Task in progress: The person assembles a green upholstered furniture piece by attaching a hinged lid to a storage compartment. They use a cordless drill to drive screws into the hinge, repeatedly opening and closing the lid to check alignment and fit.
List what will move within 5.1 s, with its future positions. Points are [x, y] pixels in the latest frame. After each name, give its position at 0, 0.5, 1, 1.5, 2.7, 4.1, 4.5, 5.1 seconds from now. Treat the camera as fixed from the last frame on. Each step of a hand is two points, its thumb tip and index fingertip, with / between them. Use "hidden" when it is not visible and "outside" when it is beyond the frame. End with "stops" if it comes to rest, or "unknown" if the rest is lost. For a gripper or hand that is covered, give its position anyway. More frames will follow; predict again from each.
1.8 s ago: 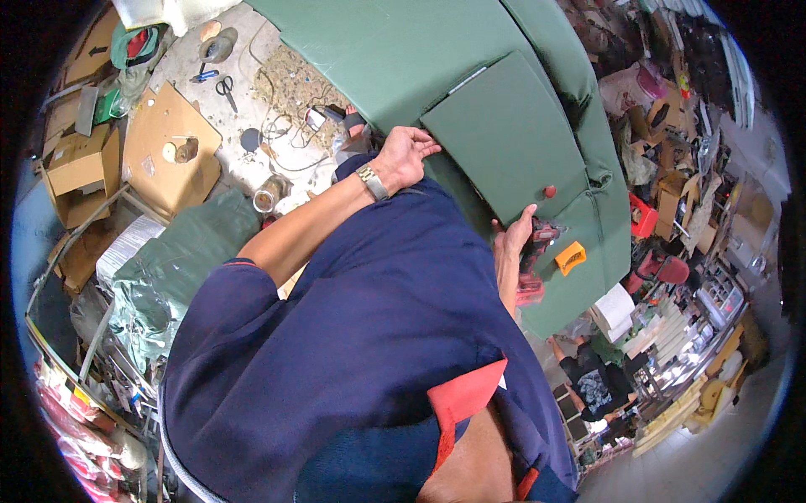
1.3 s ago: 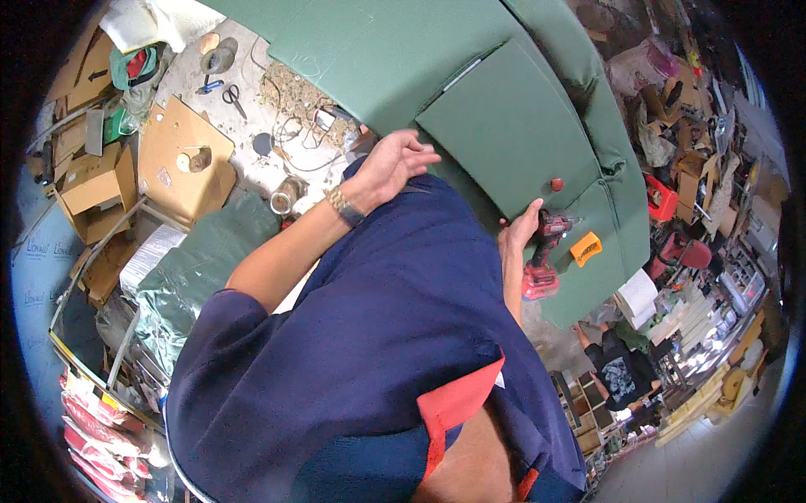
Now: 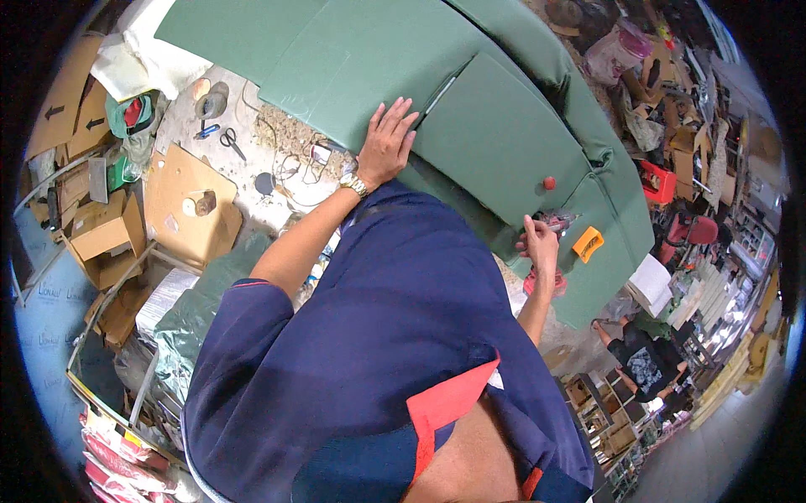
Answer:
green upholstered hinged lid: [499, 138] [497, 138] [498, 140] [497, 142] [490, 141] [497, 143] [486, 145] [524, 131]
left hand: [410, 133]/[417, 113] [402, 147]/[410, 119] [414, 154]/[412, 116] [409, 151]/[404, 125] [402, 155]/[403, 119] [449, 68]/[452, 64] [448, 55]/[465, 46] [456, 173]/[471, 129]
right hand: [526, 217]/[526, 225] [523, 197]/[524, 213] [540, 194]/[520, 201] [532, 194]/[512, 213] [520, 147]/[551, 144] [506, 191]/[523, 188] [508, 190]/[539, 192] [538, 157]/[551, 135]

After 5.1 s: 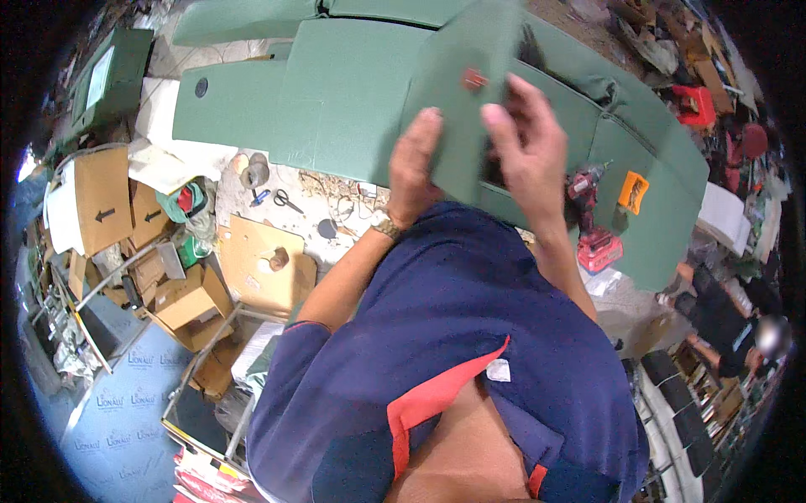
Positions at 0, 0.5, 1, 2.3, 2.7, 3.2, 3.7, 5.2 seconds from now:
green upholstered hinged lid: [463, 101] [360, 83] stops
red and black cordless drill: [588, 219] [588, 219] [588, 219] [578, 210] [579, 224] [519, 190] [487, 192] [458, 186]
small dark screw: hidden hidden hidden hidden hidden [445, 126] [428, 134] [411, 127]
left hand: [451, 166]/[438, 121] [326, 122]/[312, 129] [330, 142]/[306, 141] [504, 190]/[499, 186] [456, 168]/[456, 165] [424, 124]/[434, 122] [418, 129]/[424, 127] [387, 183]/[382, 177]
right hand: [489, 118]/[502, 90] [616, 180]/[616, 175] [622, 178]/[625, 173] [562, 204]/[589, 185] [559, 217]/[572, 200] [500, 175]/[490, 174] [471, 179]/[461, 181] [447, 167]/[441, 175]

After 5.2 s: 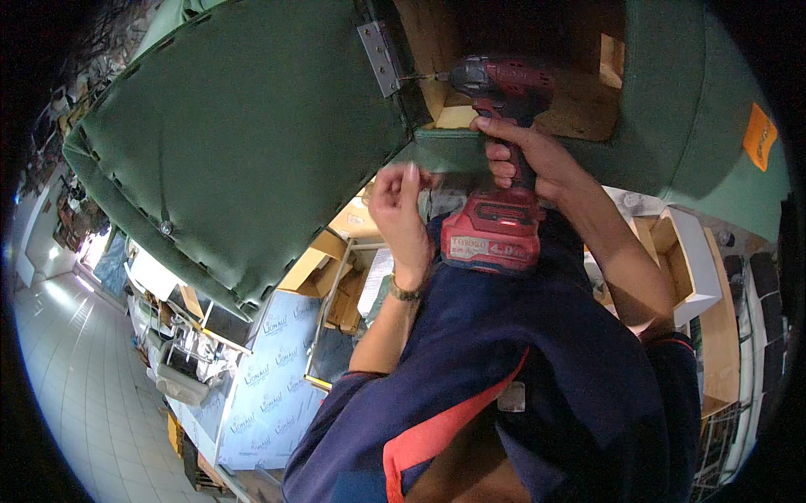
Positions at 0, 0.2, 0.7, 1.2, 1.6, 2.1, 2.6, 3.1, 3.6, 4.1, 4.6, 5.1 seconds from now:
green upholstered hinged lid: [239, 145] [239, 145] [235, 139] [234, 134] [239, 129] [242, 128] [240, 140] [483, 153] [507, 47] [511, 31] [564, 125] [525, 34]
red and black cordless drill: [504, 151] [507, 148] [510, 147] [507, 145] [505, 144] [505, 142] [501, 140] [702, 185] [740, 198] [723, 178] [712, 181] [696, 164]
left hand: [408, 167]/[403, 155] [396, 161]/[373, 156] [411, 148]/[404, 137] [408, 148]/[401, 141] [409, 147]/[404, 146] [410, 150]/[403, 145] [395, 152]/[371, 138] [520, 165]/[510, 128] [631, 99]/[637, 59] [636, 38]/[630, 28] [586, 20]/[562, 13] [612, 39]/[594, 18]
right hand: [481, 120]/[480, 128] [482, 118]/[488, 129] [483, 125]/[489, 133] [478, 128]/[486, 134] [477, 128]/[487, 136] [472, 127]/[481, 133] [474, 115]/[466, 119] [710, 159]/[692, 130] [747, 185]/[750, 164] [721, 167]/[726, 152] [709, 169]/[711, 149] [682, 151]/[688, 134]

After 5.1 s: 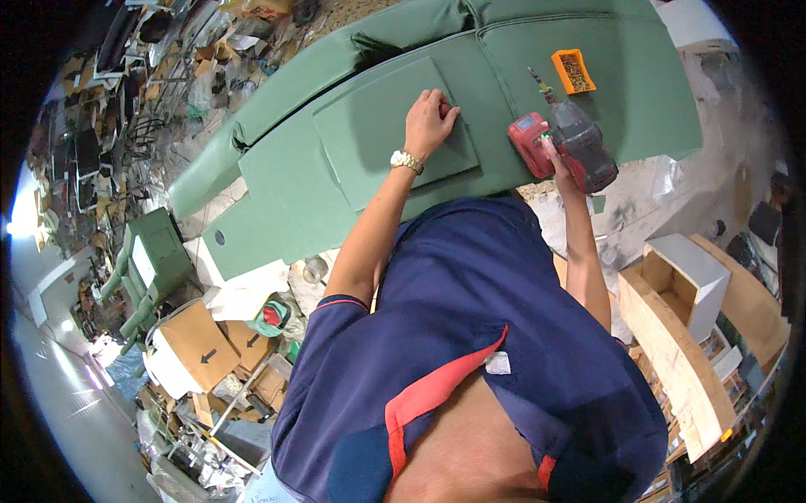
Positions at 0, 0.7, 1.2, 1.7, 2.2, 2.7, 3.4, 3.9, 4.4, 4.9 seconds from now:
green upholstered hinged lid: [393, 132] [390, 131] [299, 161] [278, 183] [362, 140] [398, 134] [278, 182] [273, 196] stops
red and black cordless drill: [562, 146] [558, 143] [565, 139] [571, 139] [577, 138] [572, 134] [569, 138] [556, 150] [621, 237] [624, 218]
left hand: [458, 110]/[444, 104] [454, 107]/[444, 103] [255, 163]/[259, 158] [216, 216]/[227, 199] [345, 125]/[341, 122] [454, 100]/[444, 103] [205, 223]/[216, 204] [280, 140]/[274, 136] [556, 72]/[551, 67] [585, 96]/[575, 93]
right hand: [543, 146]/[544, 132] [544, 142]/[542, 126] [552, 135]/[550, 122] [557, 134]/[557, 121] [562, 131]/[561, 118] [556, 131]/[554, 117] [554, 134]/[551, 120] [535, 156]/[542, 140] [608, 230]/[614, 219] [616, 213]/[618, 193]

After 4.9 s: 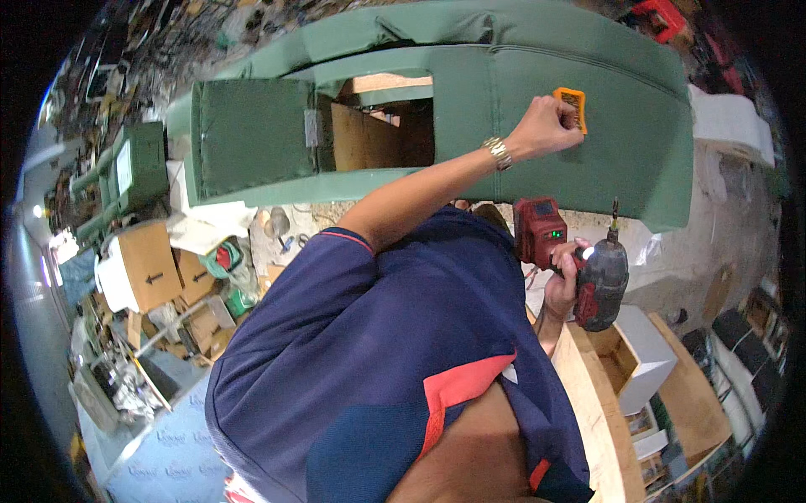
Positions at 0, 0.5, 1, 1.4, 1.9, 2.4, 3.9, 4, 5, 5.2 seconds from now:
red and black cordless drill: [573, 262] [513, 187] [454, 181] [406, 151] [377, 174] [374, 174] [372, 178] [372, 176] [389, 160] [473, 148]
small dark screw: hidden [418, 113] [352, 136] [340, 106] [330, 133] [328, 133] [331, 138] [331, 137] hidden hidden
left hand: [574, 136]/[565, 131] [390, 116]/[403, 105] [340, 133]/[349, 118] [321, 180]/[319, 178] [320, 182]/[313, 177] [319, 172]/[317, 175] [329, 190]/[327, 187] [329, 190]/[328, 186] [320, 172]/[307, 175] [350, 175]/[347, 181]
right hand: [566, 254]/[575, 236] [487, 196]/[489, 175] [427, 198]/[436, 173] [391, 149]/[391, 145] [367, 150]/[363, 161] [363, 147]/[359, 157] [357, 156]/[364, 166] [357, 155]/[364, 165] [375, 137]/[373, 144] [461, 125]/[458, 125]

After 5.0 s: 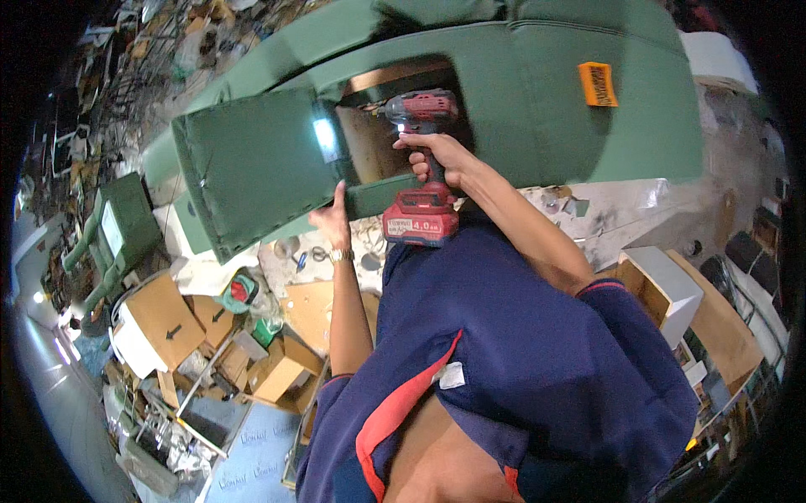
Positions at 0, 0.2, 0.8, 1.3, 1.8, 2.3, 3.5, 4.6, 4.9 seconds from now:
red and black cordless drill: [423, 161] [523, 139] [628, 261] [632, 241] [581, 178] [532, 165] [410, 160] [397, 166] [397, 167]
small dark screw: hidden hidden hidden hidden [506, 122] [425, 145] [340, 120] [342, 130] [340, 132]
left hand: [338, 186]/[322, 192] [377, 183]/[373, 190] [586, 85]/[585, 84] [606, 95]/[604, 89] [502, 132]/[507, 119] [402, 143]/[419, 138] [350, 190]/[327, 185] [340, 179]/[334, 178] [342, 180]/[334, 180]
right hand: [402, 138]/[400, 146] [509, 116]/[501, 115] [631, 241]/[634, 234] [632, 225]/[633, 215] [562, 187]/[570, 168] [516, 195]/[519, 163] [394, 126]/[387, 140] [381, 137]/[375, 148] [378, 141]/[382, 149]

